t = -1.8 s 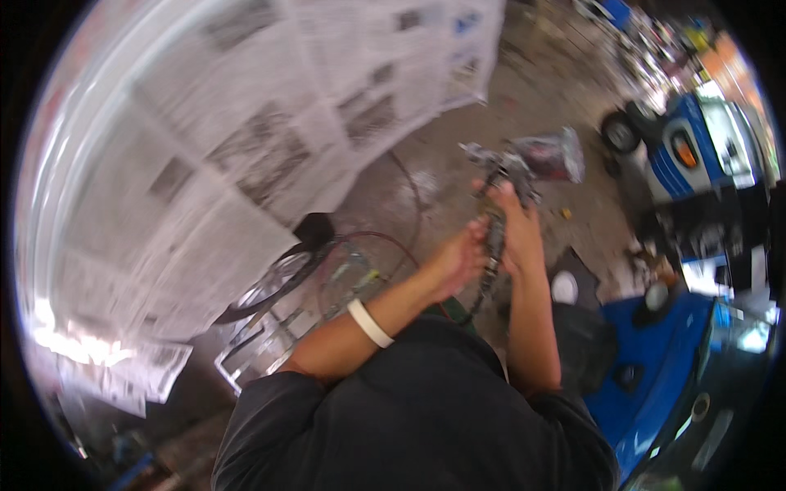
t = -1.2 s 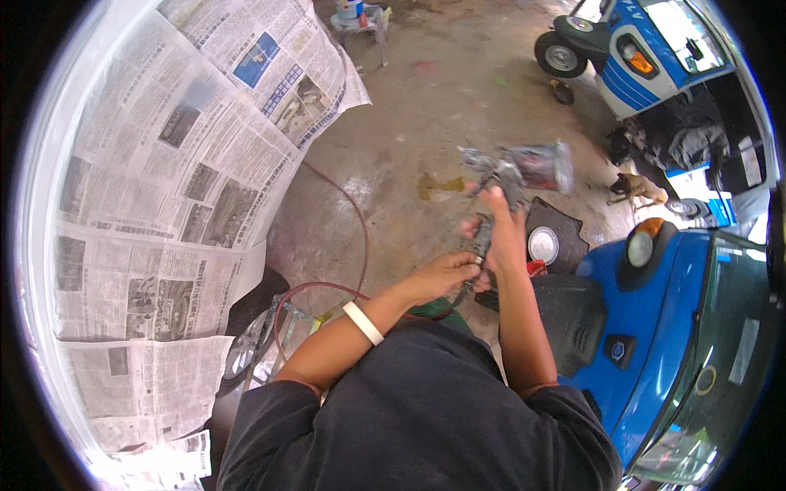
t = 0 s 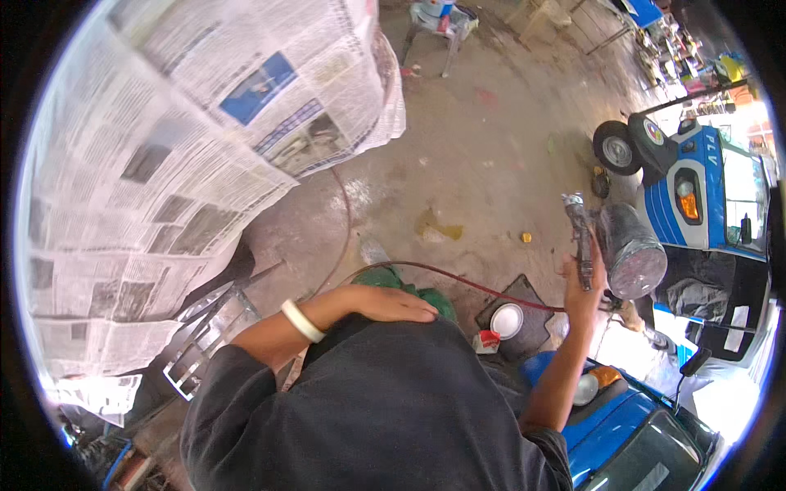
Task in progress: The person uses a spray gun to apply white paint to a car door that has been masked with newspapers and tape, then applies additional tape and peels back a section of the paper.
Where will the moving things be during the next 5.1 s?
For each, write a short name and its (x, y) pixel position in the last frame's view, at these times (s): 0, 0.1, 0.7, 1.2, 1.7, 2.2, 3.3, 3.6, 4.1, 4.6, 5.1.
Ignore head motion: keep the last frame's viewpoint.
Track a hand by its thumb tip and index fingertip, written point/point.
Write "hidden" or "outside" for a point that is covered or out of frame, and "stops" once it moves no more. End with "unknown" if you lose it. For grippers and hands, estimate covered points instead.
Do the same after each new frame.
metal spray gun with paint cup: (589, 239) (582, 234) (559, 298) (560, 326) (545, 138) (569, 125) (549, 111) (593, 127) (564, 85) (535, 29) (591, 63)
red air hose: (448, 275) (444, 270) (488, 387) (489, 440) (484, 369) (509, 335) (499, 328) (507, 340) (499, 337) (504, 324) (507, 332)
left hand: (443, 326)/(448, 315) (420, 318)/(427, 309) (415, 365)/(413, 361) (515, 371)/(518, 381) (524, 217)/(539, 213) (544, 201)/(563, 193) (518, 188)/(545, 180) (560, 200)/(581, 201) (539, 160)/(563, 154) (519, 121)/(559, 122) (567, 137)/(592, 139)
right hand: (572, 263)/(590, 239) (561, 258)/(577, 233) (535, 306)/(532, 300) (545, 346)/(544, 341) (531, 148)/(519, 177) (548, 133)/(545, 149) (532, 120)/(522, 146) (575, 132)/(570, 148) (544, 86)/(542, 110) (519, 29)/(508, 68) (571, 65)/(568, 87)

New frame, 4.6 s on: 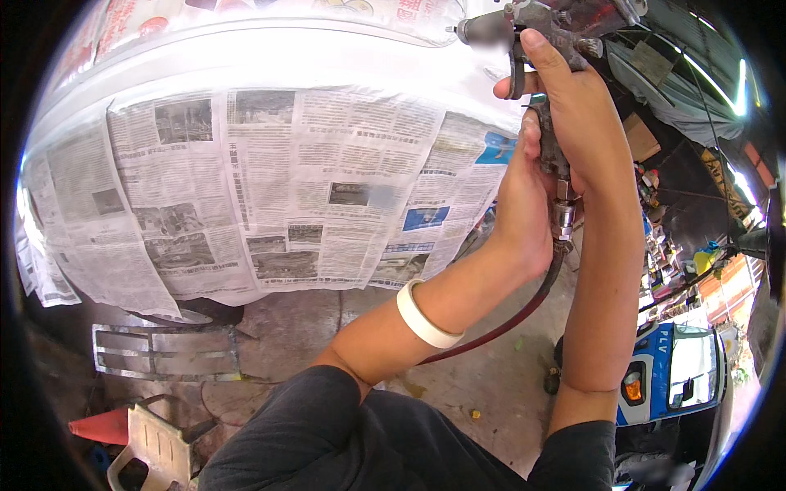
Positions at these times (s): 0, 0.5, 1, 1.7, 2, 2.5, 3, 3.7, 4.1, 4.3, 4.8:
metal spray gun with paint cup: (540, 34) (595, 68) (562, 32) (604, 54) (578, 22) outside outside outside outside outside outside
red air hose: (506, 327) (509, 335) (506, 331) (516, 328) (511, 323) (509, 317) (512, 301) (516, 285) (512, 261) (504, 243) (522, 240)
left hand: (524, 125)/(564, 126) (571, 141)/(596, 144) (551, 120)/(583, 113) (587, 121)/(609, 126) (564, 102)/(590, 98) (549, 65)/(567, 77) (569, 51)/(588, 50) (576, 17)/(590, 24) outside outside outside
right hand: (525, 34)/(514, 73) (576, 70)/(573, 92) (541, 41)/(539, 71) (584, 54)/(583, 72) (559, 28)/(558, 48) outside/(543, 29) outside/(561, 14) outside outside outside outside

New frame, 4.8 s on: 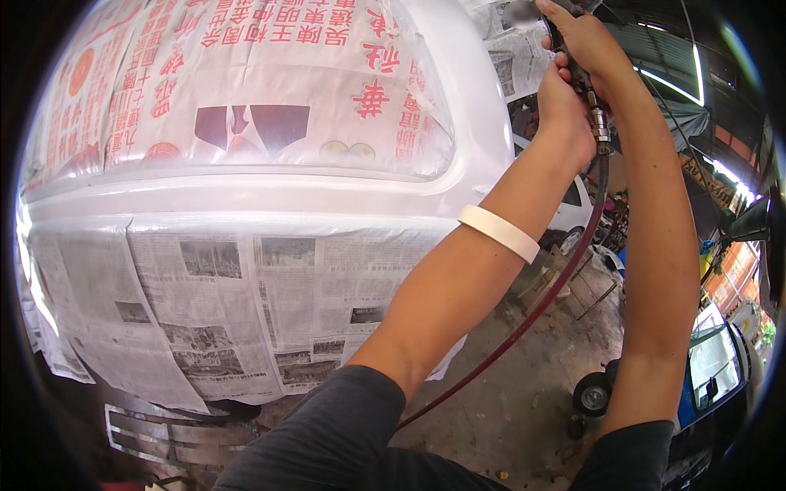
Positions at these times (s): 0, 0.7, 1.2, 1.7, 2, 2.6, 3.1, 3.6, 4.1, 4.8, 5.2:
metal spray gun with paint cup: (564, 25) (520, 15) (602, 90) (584, 364) (562, 420) (584, 375) (566, 314) (521, 286) (525, 248) (599, 144) (585, 75)
red air hose: (526, 325) (507, 283) (529, 308) (492, 399) (496, 401) (531, 394) (541, 338) (520, 331) (554, 279) (585, 233) (551, 195)
left hand: (557, 58)/(567, 52) outside (579, 65)/(598, 70) (545, 376)/(547, 389) (520, 413)/(529, 432) (525, 357)/(539, 372) (529, 306)/(529, 317) (531, 312)/(525, 321) (524, 270)/(527, 273) (577, 168)/(577, 155) (564, 92)/(572, 96)
right hand: outside/(538, 22) outside (581, 11)/(574, 34) (571, 371)/(566, 364) (550, 423)/(547, 418) (581, 372)/(575, 371) (557, 316)/(555, 316) (524, 298)/(519, 291) (546, 251)/(537, 251) (608, 163)/(588, 157) (587, 87)/(564, 77)

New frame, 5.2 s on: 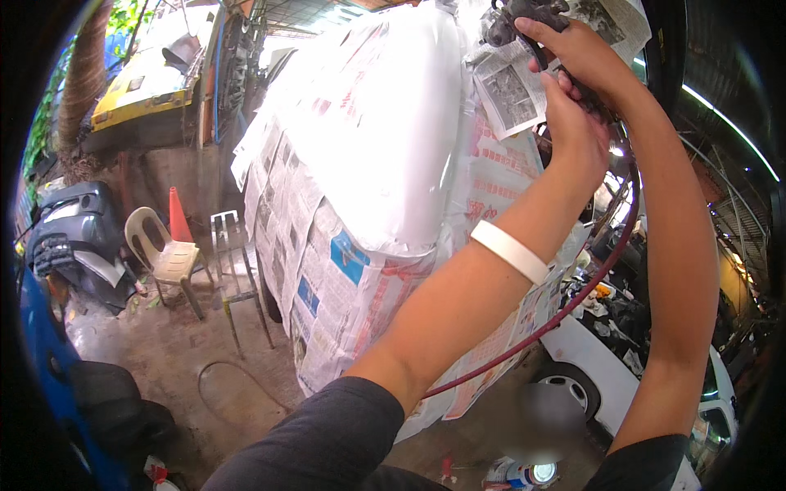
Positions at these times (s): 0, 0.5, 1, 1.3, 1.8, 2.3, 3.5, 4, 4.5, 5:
metal spray gun with paint cup: (528, 17) outside outside (494, 6) (497, 54) (527, 97) (533, 249) (496, 230) (496, 73) (493, 9)
red air hose: (559, 317) (566, 256) (551, 233) (553, 245) (552, 296) (562, 324) (580, 362) (560, 367) (538, 326) (557, 254)
left hand: (541, 69)/(570, 75) (509, 37)/(539, 29) (496, 23)/(526, 11) (505, 30)/(535, 18) (523, 65)/(551, 48) (548, 140)/(577, 136) (556, 305)/(577, 284) (537, 295)/(563, 268) (520, 130)/(555, 116) (496, 33)/(528, 14)
right hand: (515, 26)/(531, 46) (489, 10)/(504, 25) (475, 2)/(490, 11) (485, 8)/(493, 17) (498, 43)/(502, 47) (519, 117)/(534, 129) (521, 286)/(526, 259) (485, 271)/(498, 239) (478, 99)/(511, 105) (467, 8)/(476, 19)

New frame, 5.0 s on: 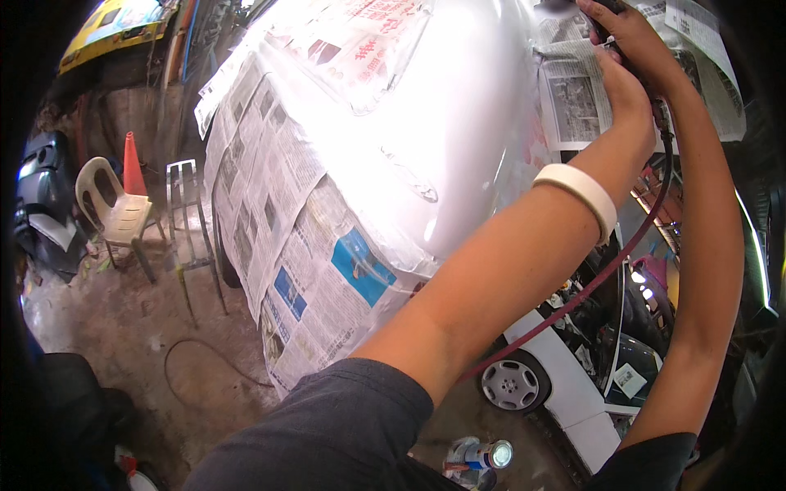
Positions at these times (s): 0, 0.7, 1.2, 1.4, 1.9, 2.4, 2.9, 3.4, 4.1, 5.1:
metal spray gun with paint cup: (599, 12) outside (585, 21) (586, 35) (586, 95) (570, 198) (486, 435) (447, 469) (449, 464) (525, 321)
red air hose: (589, 288) (601, 225) (589, 295) (591, 336) (539, 431) (195, 354) outside (232, 390) (223, 437) outside
left hand: (589, 36)/(625, 32) outside (574, 6)/outside (580, 20)/(620, 13) (609, 147)/(647, 132) (601, 303)/(638, 273) (446, 461)/(437, 479) outside outside (517, 404)/(557, 420)
right hand: outside/(579, 14) outside outside outside/(547, 7) (508, 70)/(569, 122) (541, 269)/(572, 251) (465, 452)/(467, 441) (437, 480)/(431, 474) (442, 483)/(435, 472) (492, 376)/(511, 363)

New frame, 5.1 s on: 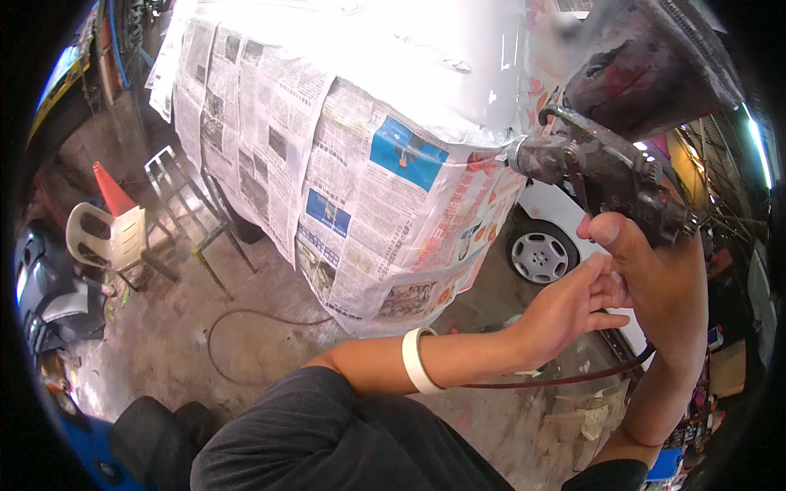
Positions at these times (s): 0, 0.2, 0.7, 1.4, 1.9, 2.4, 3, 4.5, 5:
metal spray gun with paint cup: (608, 160) (590, 89) outside outside (546, 324) (410, 379) (419, 369) (419, 359) (436, 368)
red air hose: (571, 381) (523, 374) (554, 298) (530, 356) (460, 445) (251, 315) (235, 308) (230, 305) (249, 323)
left hand: (594, 254)/(627, 267) (601, 198)/(646, 212) (596, 99)/(643, 125) (600, 87)/(657, 114) (478, 407)/(491, 407) (402, 365)/(418, 352) (413, 387)/(439, 362) (426, 368)/(430, 356) (453, 375)/(453, 363)
right hand: (598, 212)/(600, 204) (582, 130)/(598, 132) outside outside/(605, 18) (517, 371)/(536, 343) (390, 397)/(396, 380) (402, 394)/(401, 382) (401, 381)/(396, 363) (425, 399)/(420, 386)

